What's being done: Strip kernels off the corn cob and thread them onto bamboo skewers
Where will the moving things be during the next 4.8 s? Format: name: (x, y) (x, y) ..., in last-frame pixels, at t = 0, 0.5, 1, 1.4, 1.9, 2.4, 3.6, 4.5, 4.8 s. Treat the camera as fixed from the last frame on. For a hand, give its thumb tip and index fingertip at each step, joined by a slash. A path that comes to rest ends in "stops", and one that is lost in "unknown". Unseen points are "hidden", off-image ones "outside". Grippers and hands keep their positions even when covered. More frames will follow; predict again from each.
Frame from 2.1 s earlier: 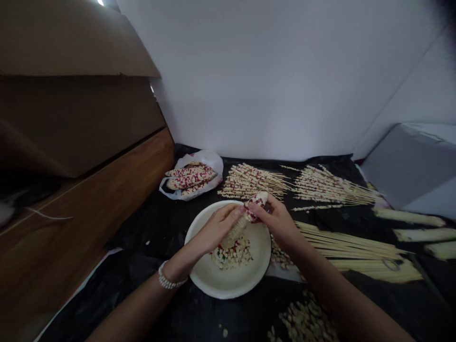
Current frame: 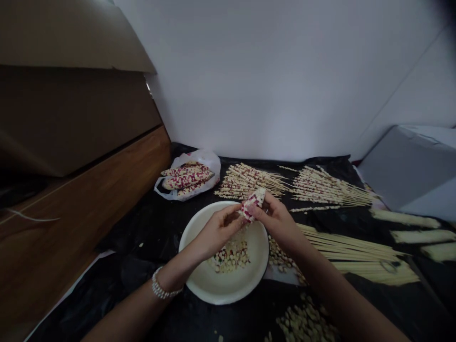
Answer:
left hand: (249, 219)/(253, 207) (240, 222)/(247, 222) (240, 208)/(246, 209) (249, 219)/(255, 207) (243, 220)/(246, 212) (234, 211)/(243, 214) (250, 215)/(253, 212) (234, 224)/(247, 215) (247, 216)/(251, 213)

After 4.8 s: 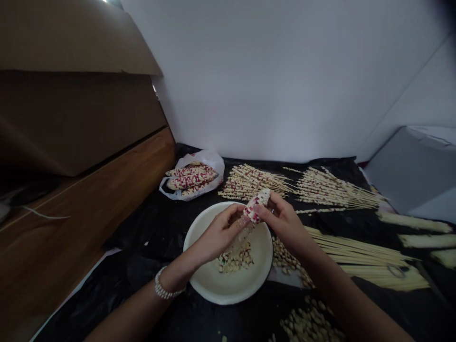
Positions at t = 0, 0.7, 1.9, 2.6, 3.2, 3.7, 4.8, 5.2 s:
left hand: (252, 217)/(255, 214) (247, 211)/(248, 209) (239, 207)/(243, 209) (251, 216)/(250, 209) (245, 218)/(250, 214) (240, 207)/(247, 208) (244, 220)/(251, 207) (240, 224)/(248, 209)
right hand: (255, 206)/(257, 205) (256, 206)/(255, 202) (257, 206)/(251, 194) (254, 208)/(250, 195) (244, 217)/(246, 205) (257, 208)/(251, 190) (247, 215)/(245, 198) (243, 218)/(242, 202)

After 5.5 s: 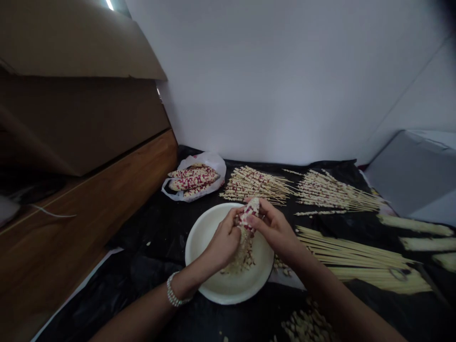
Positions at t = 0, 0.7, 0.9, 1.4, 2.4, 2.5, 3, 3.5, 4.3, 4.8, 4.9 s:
left hand: (241, 228)/(249, 211) (251, 214)/(253, 202) (252, 214)/(254, 202) (247, 219)/(251, 206) (248, 213)/(253, 206) (248, 213)/(253, 205) (243, 219)/(250, 206) (248, 215)/(254, 209) (247, 219)/(259, 219) (242, 231)/(255, 213) (242, 221)/(251, 210)
right hand: (247, 218)/(245, 203) (252, 212)/(250, 199) (253, 212)/(252, 200) (245, 218)/(246, 204) (258, 211)/(251, 194) (258, 211)/(251, 195) (254, 214)/(249, 198) (255, 210)/(251, 202) (252, 211)/(252, 210) (249, 215)/(250, 209) (253, 210)/(253, 207)

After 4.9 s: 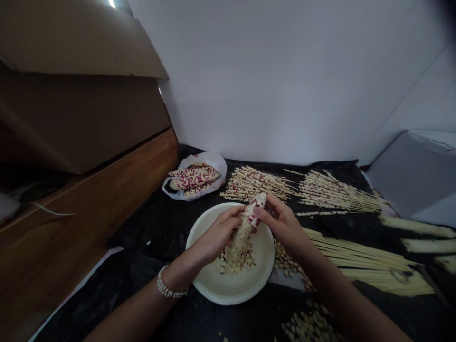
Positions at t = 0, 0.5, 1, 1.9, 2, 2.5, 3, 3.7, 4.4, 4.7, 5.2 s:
left hand: (243, 221)/(253, 209) (255, 218)/(262, 212) (241, 223)/(254, 212) (250, 221)/(258, 211) (251, 222)/(257, 214) (249, 217)/(254, 213) (247, 225)/(255, 214) (248, 224)/(251, 221) (250, 222)/(253, 218) (250, 225)/(254, 221) (246, 222)/(249, 225)
right hand: (254, 210)/(255, 207) (256, 209)/(256, 205) (253, 211)/(255, 208) (252, 212)/(255, 208) (250, 215)/(254, 209) (251, 213)/(255, 207) (251, 213)/(255, 208) (246, 222)/(249, 214) (255, 209)/(253, 211) stops

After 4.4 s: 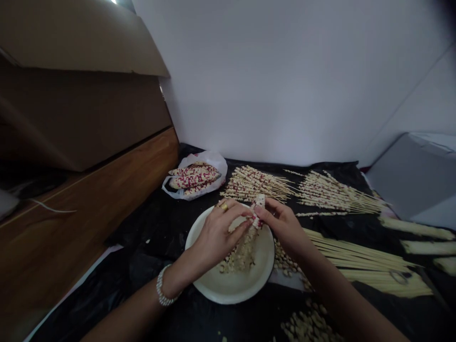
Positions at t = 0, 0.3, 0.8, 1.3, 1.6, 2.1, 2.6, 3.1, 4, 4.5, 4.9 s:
left hand: (250, 222)/(253, 218) (251, 225)/(254, 221) (246, 222)/(249, 225) (229, 202)/(228, 203) (241, 211)/(248, 210) (254, 217)/(263, 210) (247, 224)/(258, 212) (251, 229)/(258, 210) (242, 223)/(252, 216) (254, 217)/(260, 211) (245, 225)/(254, 214)
right hand: (255, 209)/(254, 211) (257, 207)/(255, 209) (255, 210)/(254, 209) (260, 207)/(257, 199) (260, 206)/(258, 200) (257, 207)/(256, 205) (252, 213)/(251, 209) (256, 209)/(255, 208) (250, 212)/(252, 211) (256, 209)/(258, 209) (251, 212)/(254, 211)

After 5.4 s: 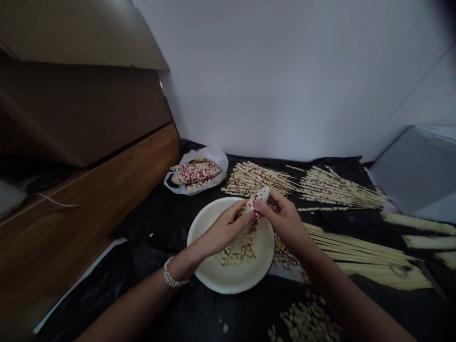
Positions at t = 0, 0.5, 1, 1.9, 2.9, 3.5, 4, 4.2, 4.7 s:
left hand: (257, 212)/(261, 203) (242, 214)/(253, 208) (256, 215)/(257, 204) (249, 205)/(252, 208) (254, 212)/(253, 211) (252, 215)/(252, 213) (256, 215)/(255, 211) (256, 213)/(256, 211) (247, 215)/(250, 221)

